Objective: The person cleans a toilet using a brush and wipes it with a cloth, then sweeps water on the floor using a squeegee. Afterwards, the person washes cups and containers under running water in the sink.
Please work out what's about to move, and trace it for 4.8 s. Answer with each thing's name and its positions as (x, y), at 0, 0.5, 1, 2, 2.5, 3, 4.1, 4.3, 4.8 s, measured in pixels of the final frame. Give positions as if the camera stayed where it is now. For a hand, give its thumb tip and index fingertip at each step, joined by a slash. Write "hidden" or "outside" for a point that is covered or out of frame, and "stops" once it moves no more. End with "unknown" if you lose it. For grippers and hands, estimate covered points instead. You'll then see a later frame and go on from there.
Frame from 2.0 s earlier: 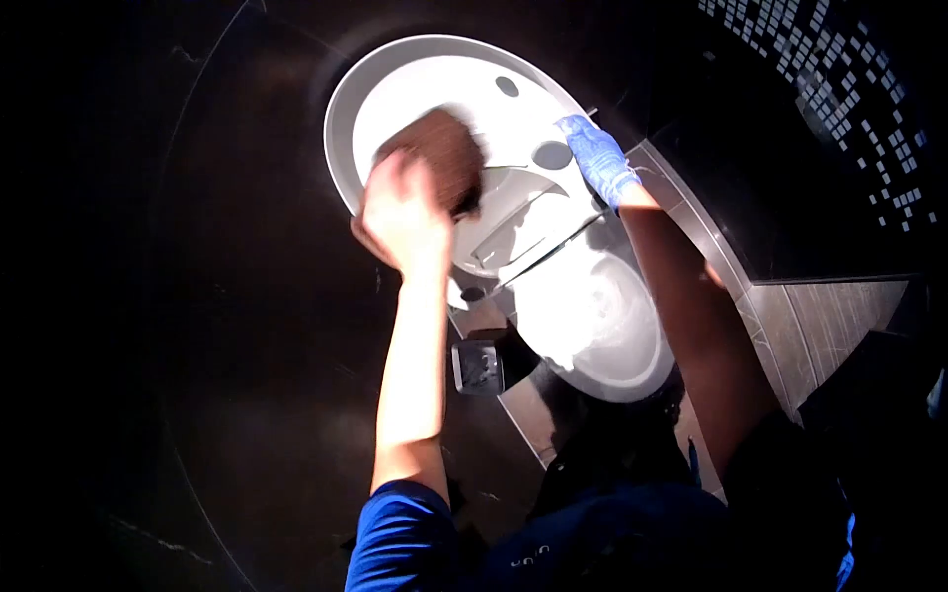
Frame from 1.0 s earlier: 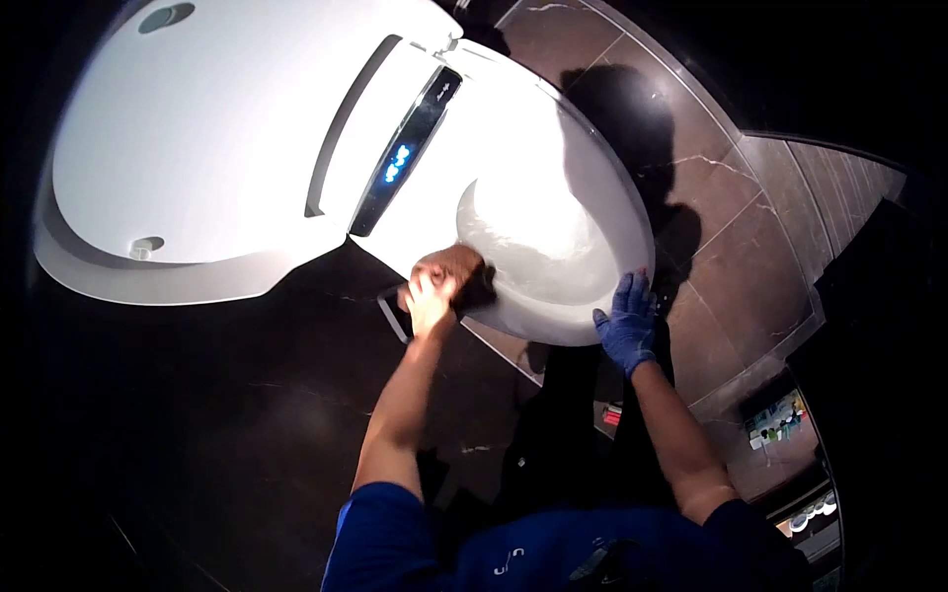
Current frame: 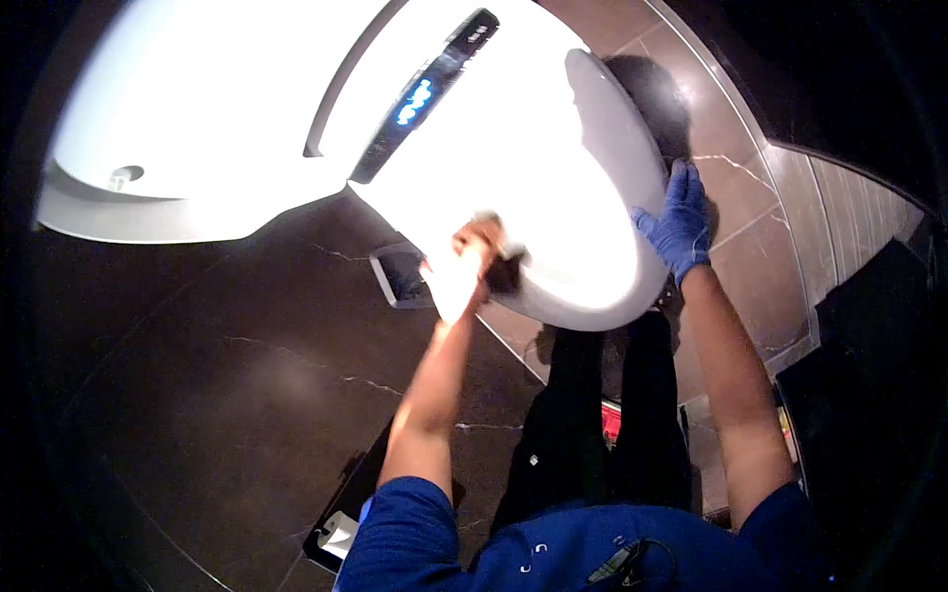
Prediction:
brown cleaning cloth: (489, 255) (397, 210) (345, 141) hidden (576, 33) (519, 282) (534, 453) (202, 565) outside
white toilet seat: (533, 185) (533, 185) (533, 185) (533, 185) (533, 185) (533, 185) (532, 226) (335, 165) (221, 78)
left hand: (495, 255)/(483, 235) (402, 193)/(389, 184) (375, 153)/(348, 135) unknown
right hand: (645, 209)/(682, 162) (622, 205)/(669, 147) (619, 209)/(664, 153) (624, 210)/(674, 156) (631, 201)/(671, 153) (690, 311)/(694, 290) (641, 426)/(661, 402) outside (535, 371)/(534, 338)

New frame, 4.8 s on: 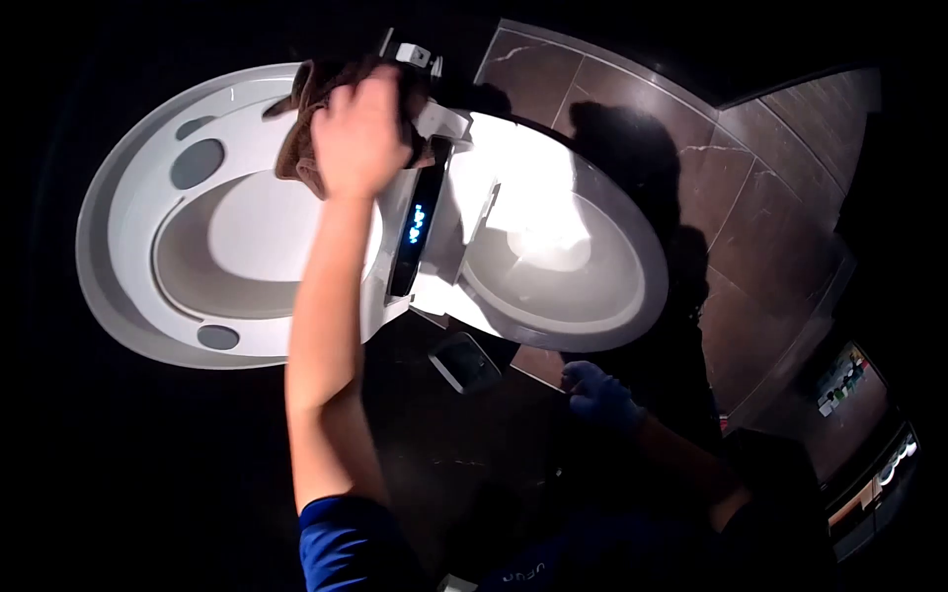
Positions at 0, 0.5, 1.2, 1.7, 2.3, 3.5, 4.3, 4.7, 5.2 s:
brown cleaning cloth: (333, 121) (398, 228) (449, 274) (636, 340) (442, 337) (485, 353) (655, 302) (615, 329) (650, 242)
left hand: (375, 123)/(379, 74) (407, 245)/(415, 222) (473, 298)/(475, 273) (635, 351)/(643, 333) (432, 331)/(418, 333) (509, 353)/(506, 354) (654, 307)/(657, 293) (619, 337)/(620, 324) (660, 244)/(654, 235)
right hand: (575, 397)/(567, 372) (635, 395)/(633, 378) (655, 414)/(654, 404) (685, 417)/(682, 407) (673, 418)/(669, 408) (674, 422)/(673, 413) (687, 439)/(687, 431) (688, 451)/(686, 444) (676, 447)/(674, 442)

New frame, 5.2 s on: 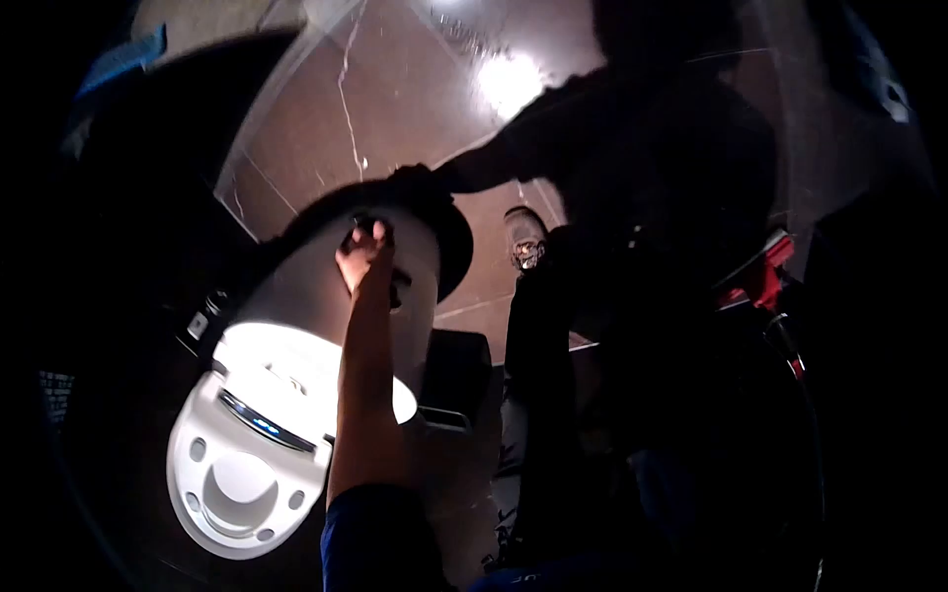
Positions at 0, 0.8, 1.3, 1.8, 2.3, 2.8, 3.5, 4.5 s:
red long-handled squeegee mop: (785, 340) (796, 484) (798, 517) (869, 522) (711, 587) (591, 461) (866, 349) (844, 304)
right hand: (641, 444)/(638, 434) (800, 519)/(794, 517) (831, 542)/(827, 533) unknown

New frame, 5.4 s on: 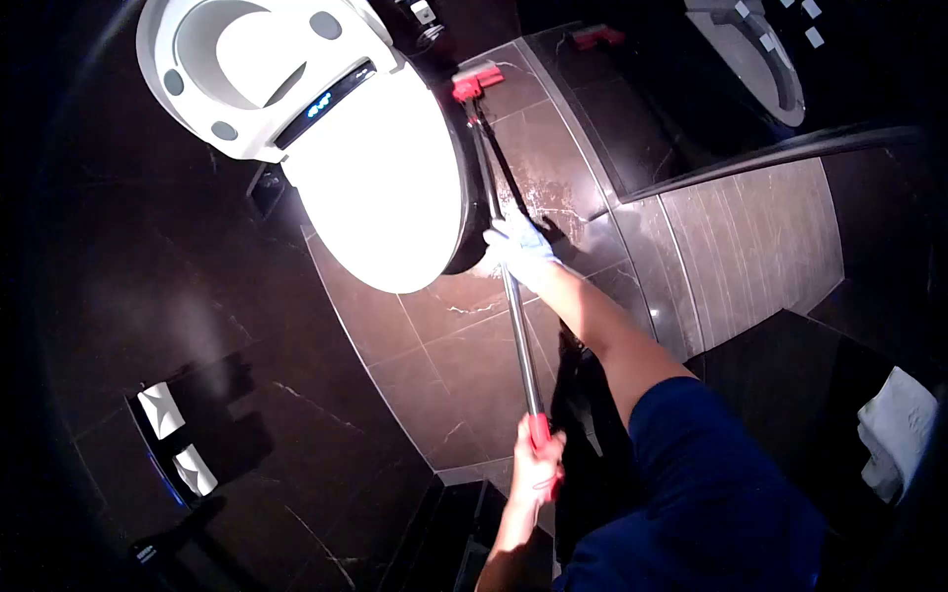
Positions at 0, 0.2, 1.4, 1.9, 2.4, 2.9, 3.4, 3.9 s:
red long-handled squeegee mop: (508, 281) (526, 374) (460, 518) (528, 569) (521, 547) (552, 576) (593, 517) (582, 585)
left hand: (561, 441)/(542, 419) (552, 555)/(537, 536) outside outside outside outside (597, 573)/(587, 561) outside
right hand: (496, 263)/(492, 261) (523, 385)/(526, 390) (458, 493)/(453, 492) outside (524, 540)/(522, 536) outside (590, 510)/(585, 506) outside

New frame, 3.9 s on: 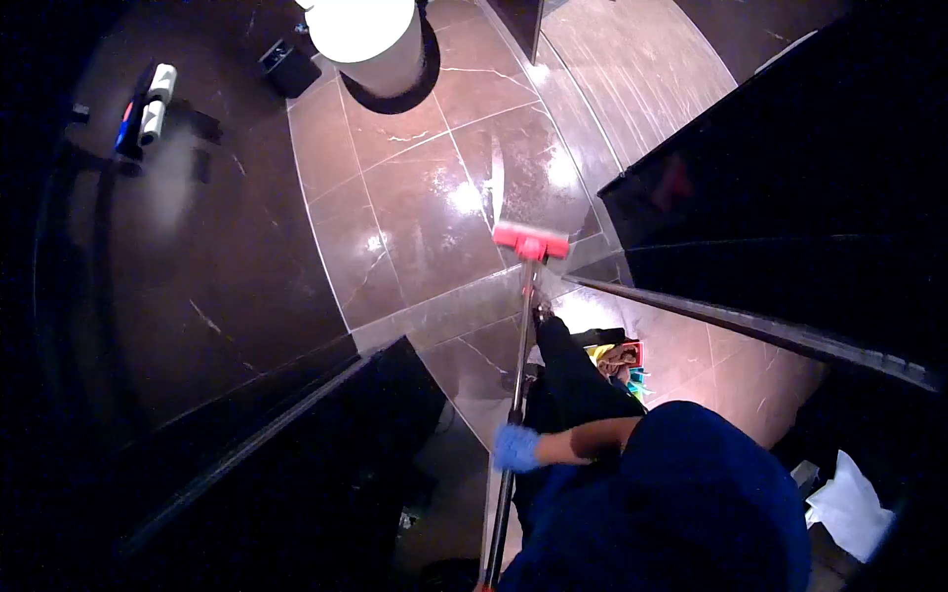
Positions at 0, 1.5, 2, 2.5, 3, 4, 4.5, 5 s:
red long-handled squeegee mop: (515, 414) (428, 376) (357, 409) (457, 481) (630, 434) (742, 288) (743, 259) (733, 268)
left hand: (484, 552)/(490, 543) (255, 543)/(271, 554) (389, 578)/(360, 579) outside outside (777, 346)/(775, 339) (793, 294)/(787, 291) (667, 451)/(665, 443)
right hand: (504, 458)/(508, 457) (451, 346)/(445, 338) (356, 366)/(346, 360) (459, 440)/(455, 436) (661, 429)/(661, 419) (627, 501)/(625, 493) (580, 482)/(581, 476) (622, 483)/(623, 482)

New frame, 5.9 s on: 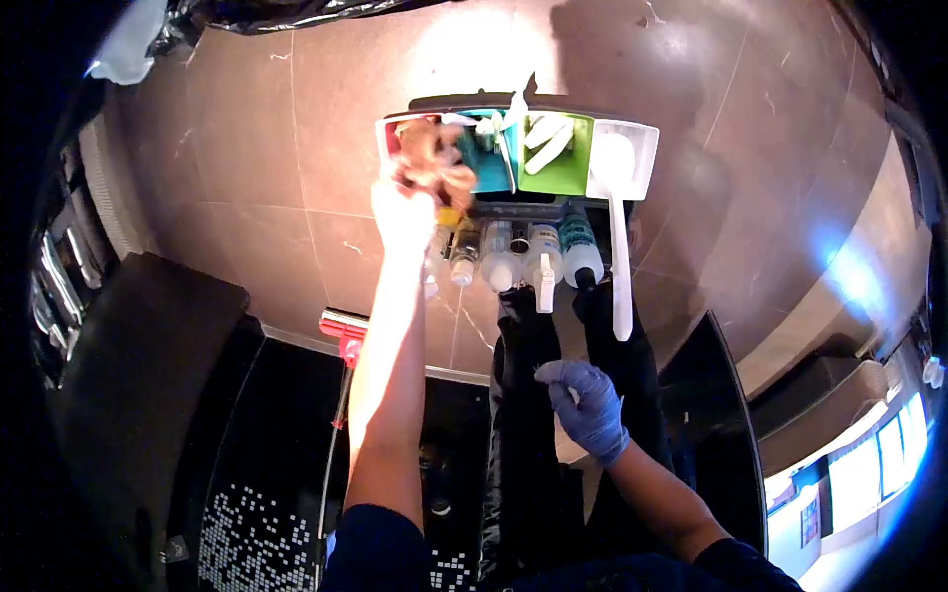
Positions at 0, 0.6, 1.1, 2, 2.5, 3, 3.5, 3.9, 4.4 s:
yellow rubber gloves: (447, 216) (438, 203) (493, 321) (826, 460) (712, 495) (432, 247) (434, 228) stops
white handheld cleaning brush: (550, 149) (550, 149) (550, 149) (550, 149) (550, 149) (550, 149) (548, 152) (594, 244) hidden
left hand: (439, 173)/(428, 162) (436, 228)/(432, 225) (521, 504)/(499, 485) unknown
right hand: (558, 383)/(549, 373) (521, 268)/(515, 249) (543, 449)/(543, 410) unknown

